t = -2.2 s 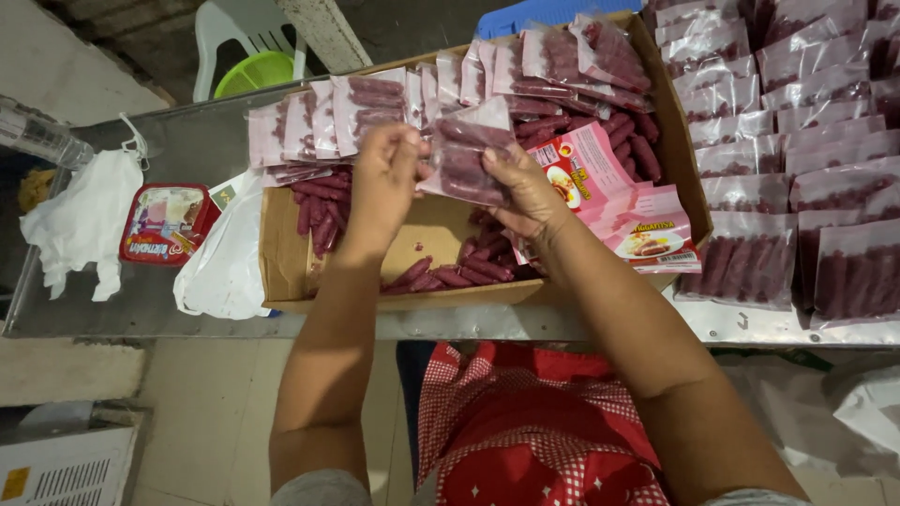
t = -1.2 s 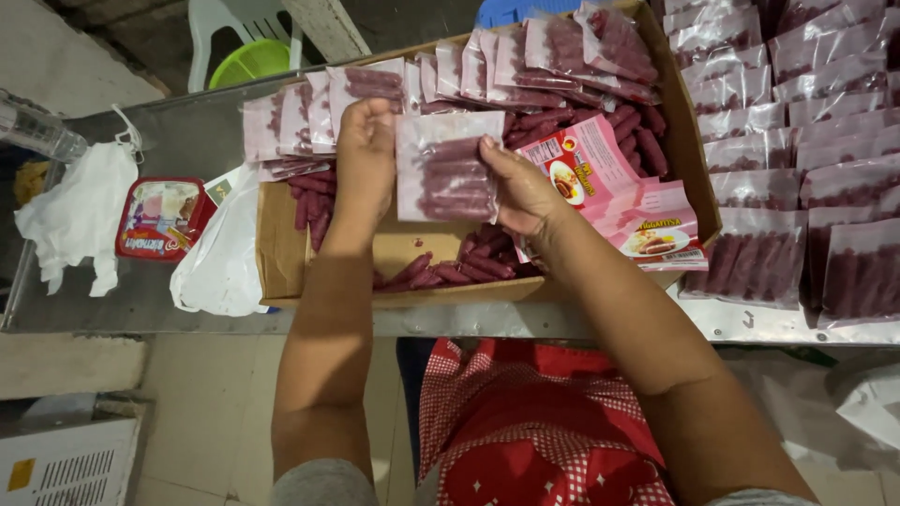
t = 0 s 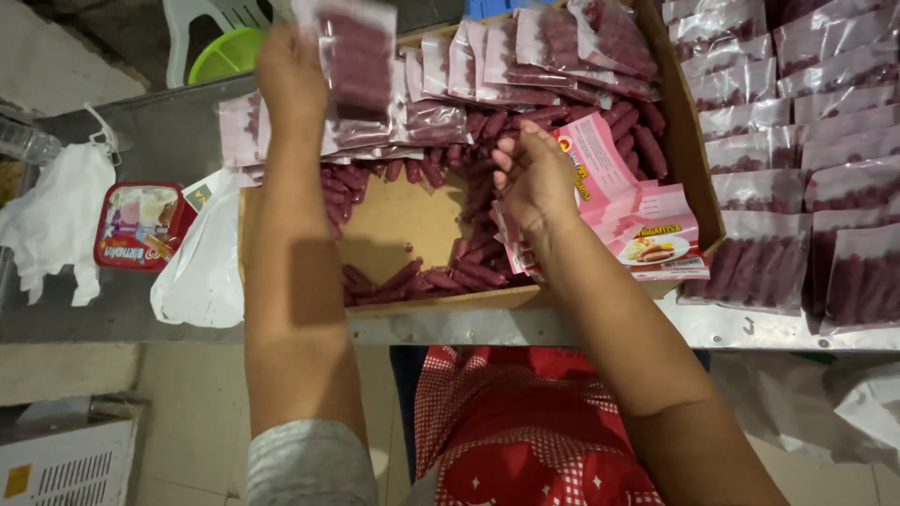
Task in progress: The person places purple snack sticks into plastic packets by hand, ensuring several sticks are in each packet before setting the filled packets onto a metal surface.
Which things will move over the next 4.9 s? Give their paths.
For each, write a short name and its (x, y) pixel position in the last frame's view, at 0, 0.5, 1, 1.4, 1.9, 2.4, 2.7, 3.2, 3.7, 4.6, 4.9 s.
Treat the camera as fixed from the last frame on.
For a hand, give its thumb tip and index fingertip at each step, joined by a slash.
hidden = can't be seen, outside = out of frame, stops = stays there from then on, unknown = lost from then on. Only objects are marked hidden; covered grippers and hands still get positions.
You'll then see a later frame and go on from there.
clear pink packet filled with purple sticks: (352, 59) (352, 84) (347, 93) stops
pink printed plastic packet: (588, 160) (588, 160) (560, 171) (508, 162) (421, 168) (395, 181) (426, 190) (396, 166) (406, 174) (415, 174) (417, 170)
handful of purple snack sticks: hidden hidden hidden hidden hidden hidden hidden hidden (362, 280) (381, 276) (382, 260)
left hand: (308, 33)/(297, 18) (342, 82)/(318, 58) (541, 163)/(494, 149) (472, 146)/(474, 168) (403, 125)/(393, 150) (359, 148)/(368, 153) (468, 170)/(460, 170) (407, 160)/(407, 171) (347, 296)/(366, 281) (381, 286)/(382, 272) (397, 264)/(382, 256)
right hand: (523, 133)/(524, 124) (534, 126)/(534, 118) (689, 52)/(689, 61) (598, 80)/(622, 62) (478, 148)/(488, 163) (460, 148)/(483, 162) (456, 143)/(489, 170) (473, 145)/(472, 121) (463, 151)/(455, 146) (471, 153)/(459, 149) (473, 147)/(461, 143)

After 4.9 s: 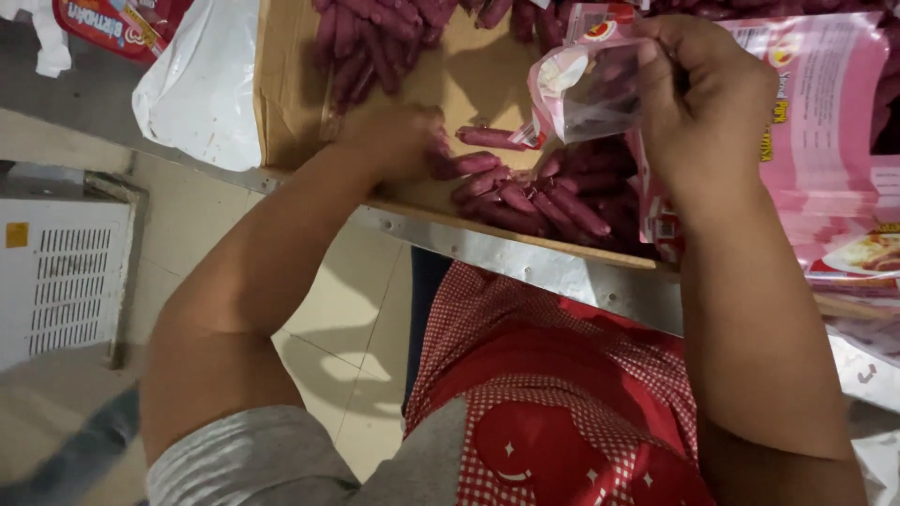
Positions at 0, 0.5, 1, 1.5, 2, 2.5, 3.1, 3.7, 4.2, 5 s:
pink printed plastic packet: (584, 82) (593, 73) (595, 65) (552, 117) (567, 111) (579, 109) (548, 124) (598, 57) (615, 37) (625, 26)
handful of purple snack sticks: (433, 152) (486, 156) (486, 148) (511, 158) (532, 111) (553, 113) (544, 141) (600, 78) (620, 47) (620, 54)
left hand: (452, 164)/(433, 143) (532, 141)/(485, 110) (472, 188)/(491, 134) (526, 200)/(548, 143) (535, 141)/(533, 94) (546, 146)/(555, 100) (546, 116)/(545, 106) (549, 99)/outside (567, 42)/outside (623, 110)/(620, 45)
right hand: (655, 42)/(635, 27) (670, 36)/(650, 30) (663, 39)/(656, 13) (584, 81)/(581, 45) (586, 58)/(576, 49) (580, 69)/(564, 59) (615, 50)/(595, 15) (621, 85)/(617, 32) (607, 55)/(625, 8) outside

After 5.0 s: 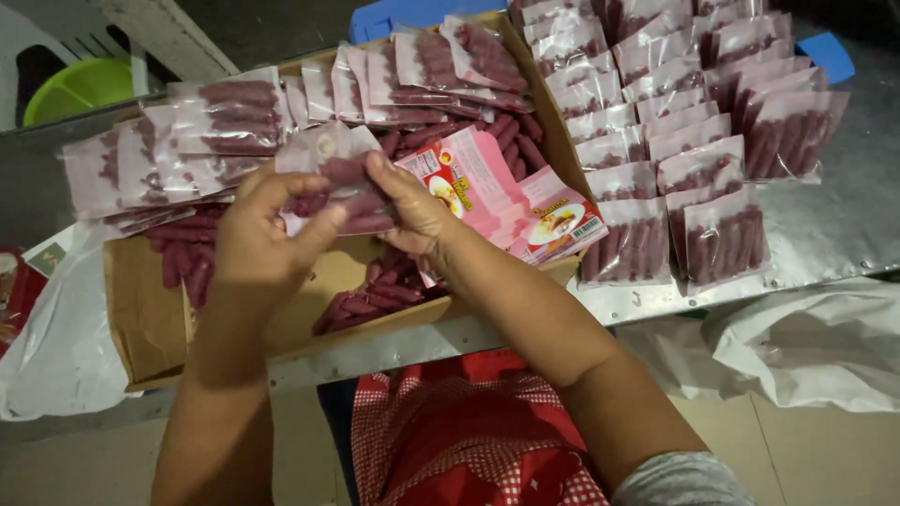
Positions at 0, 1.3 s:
left hand: (344, 217)/(326, 189) (302, 191)/(291, 186)
right hand: (369, 154)/(342, 163) (338, 185)/(320, 152)

